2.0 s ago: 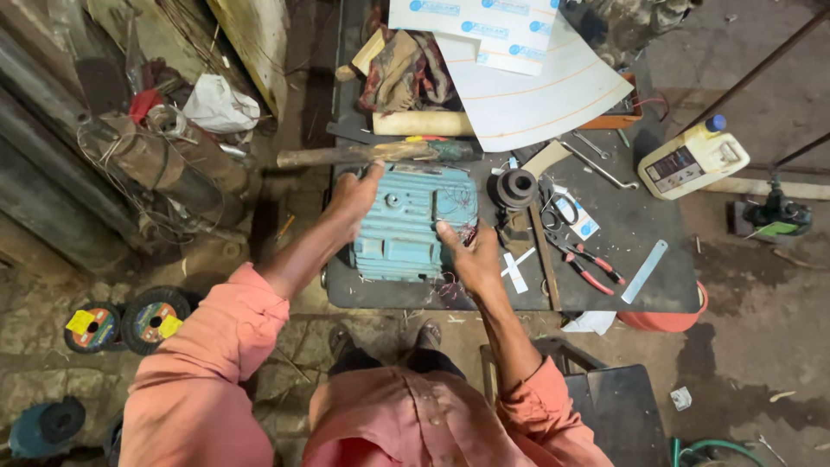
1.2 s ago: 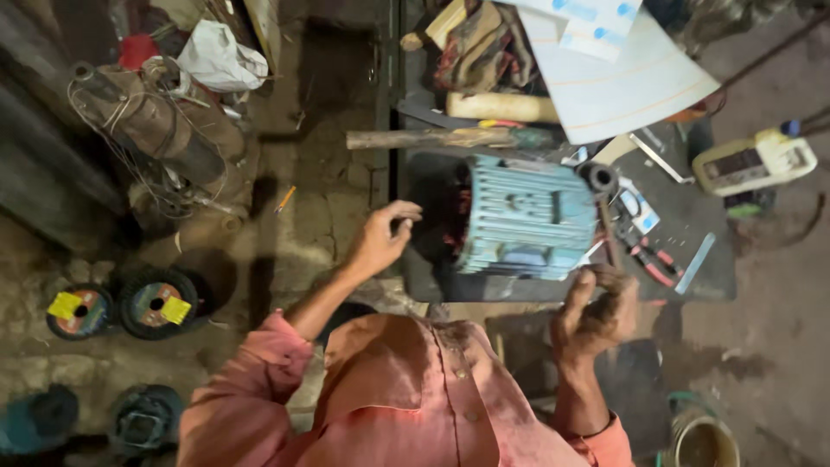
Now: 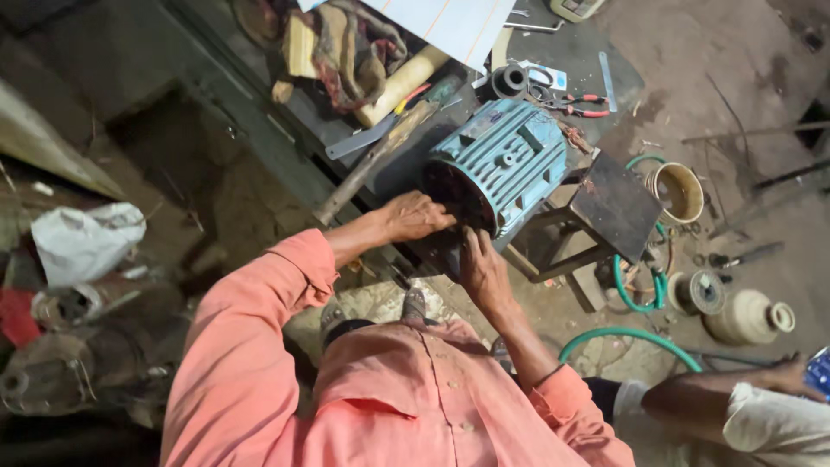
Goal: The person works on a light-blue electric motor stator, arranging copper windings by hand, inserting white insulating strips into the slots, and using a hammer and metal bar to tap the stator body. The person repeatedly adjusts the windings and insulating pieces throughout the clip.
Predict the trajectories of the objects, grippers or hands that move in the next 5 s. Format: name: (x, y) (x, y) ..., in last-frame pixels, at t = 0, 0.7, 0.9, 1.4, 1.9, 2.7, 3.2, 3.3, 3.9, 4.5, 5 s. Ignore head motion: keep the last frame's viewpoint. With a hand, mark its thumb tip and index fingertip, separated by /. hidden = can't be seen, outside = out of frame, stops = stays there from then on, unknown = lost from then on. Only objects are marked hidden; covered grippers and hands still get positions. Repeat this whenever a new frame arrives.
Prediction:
light-blue motor stator with copper windings: (499, 166) (499, 166) (499, 166) (499, 166) (499, 166) (381, 214) (378, 203) stops
left hand: (439, 221)/(447, 221) (436, 220)/(434, 223) (437, 220)/(433, 222) (391, 282)/(387, 274) (377, 330)/(361, 318) (392, 248)/(352, 253) (535, 199)/(531, 201) (543, 193)/(536, 197) (464, 217)/(455, 224) (464, 217)/(468, 223) (512, 197)/(495, 208)
right hand: (465, 249)/(465, 227) (455, 245)/(460, 229) (451, 248)/(457, 228) (498, 239)/(503, 239) (496, 199)/(498, 189) (479, 173)/(468, 172) (471, 171)/(453, 169) (472, 178)/(456, 176) (453, 197)/(440, 203) (466, 186)/(450, 192) (476, 181)/(461, 177)

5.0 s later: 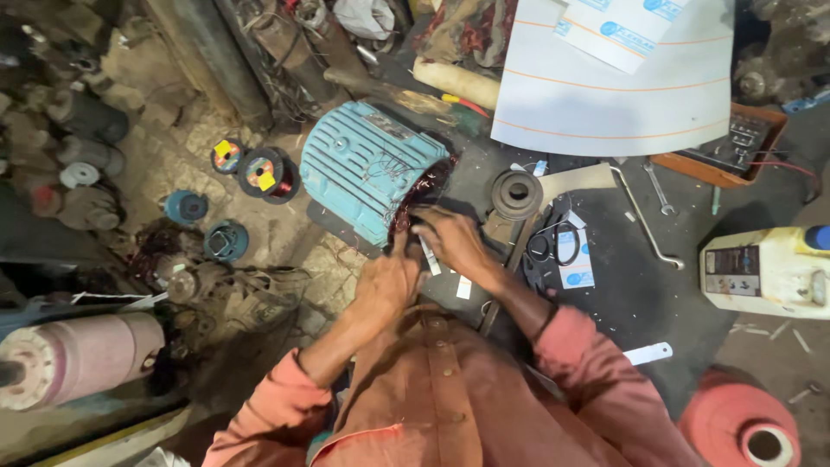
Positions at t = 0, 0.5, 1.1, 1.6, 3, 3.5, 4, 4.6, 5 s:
light-blue motor stator with copper windings: (373, 171) (373, 171) (399, 161) (471, 171) (448, 163) (445, 164) (431, 170) (433, 167) (425, 166)
left hand: (426, 273)/(409, 263) (259, 163)/(269, 152) (336, 187)/(336, 184) (336, 195)/(332, 175) (364, 163)/(353, 123) (366, 168)/(357, 122) (341, 162)/(330, 140) (348, 156)/(337, 143) (332, 188)/(332, 172)
right hand: (421, 228)/(418, 212) (450, 165)/(453, 157) (405, 93)/(390, 89) (501, 138)/(499, 152) (511, 134)/(518, 145) (514, 143)/(520, 155) (499, 135)/(505, 146) (492, 142)/(498, 150) (493, 138)/(498, 147)

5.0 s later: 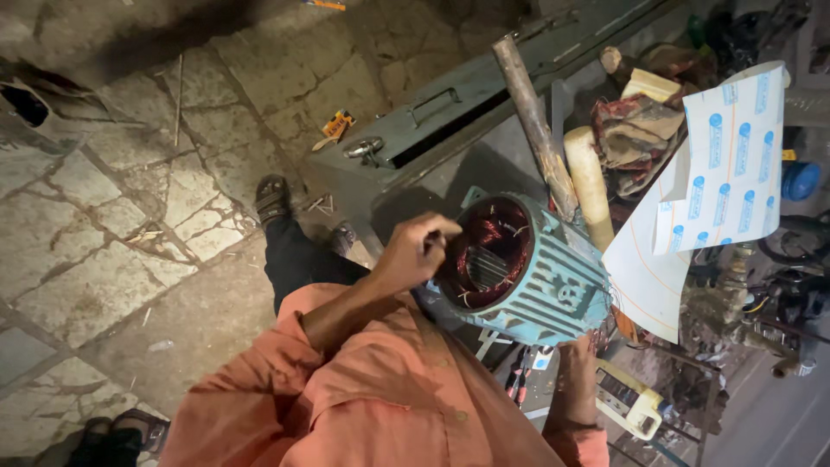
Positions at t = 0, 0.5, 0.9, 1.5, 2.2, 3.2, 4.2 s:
left hand: (445, 240)/(458, 222) (456, 266)/(467, 245) (453, 263)/(457, 249) (452, 261)/(457, 247) (460, 267)/(461, 251) (437, 263)/(444, 250) (490, 351)/(489, 336)
right hand: (578, 285)/(566, 282) (574, 283)/(563, 282) (575, 286)/(566, 284) (578, 281)/(569, 281) (576, 281)/(569, 282) (585, 362)/(581, 356) (492, 334)/(495, 330)

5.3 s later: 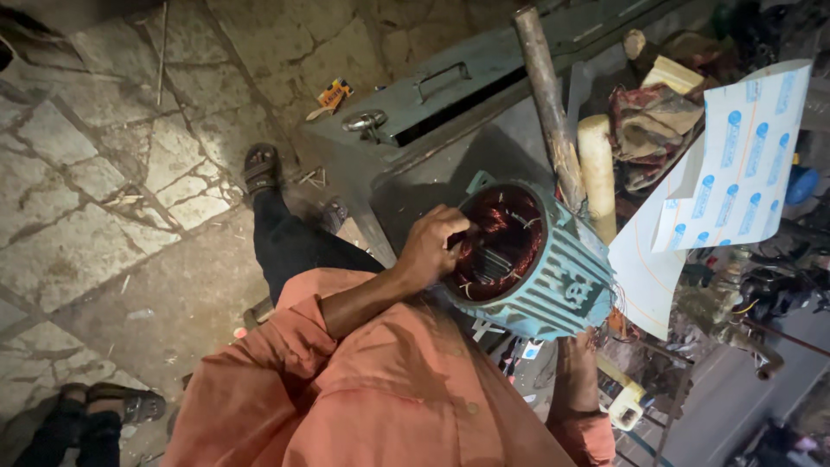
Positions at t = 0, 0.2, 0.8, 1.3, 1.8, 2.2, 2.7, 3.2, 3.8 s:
right hand: (575, 297)/(566, 296) (574, 298)/(567, 297) (569, 295)/(566, 294) (570, 320)/(568, 316) (570, 314)/(566, 307) (572, 313)/(568, 303) (556, 304)/(555, 292) (557, 312)/(557, 297) (530, 296)/(532, 270)

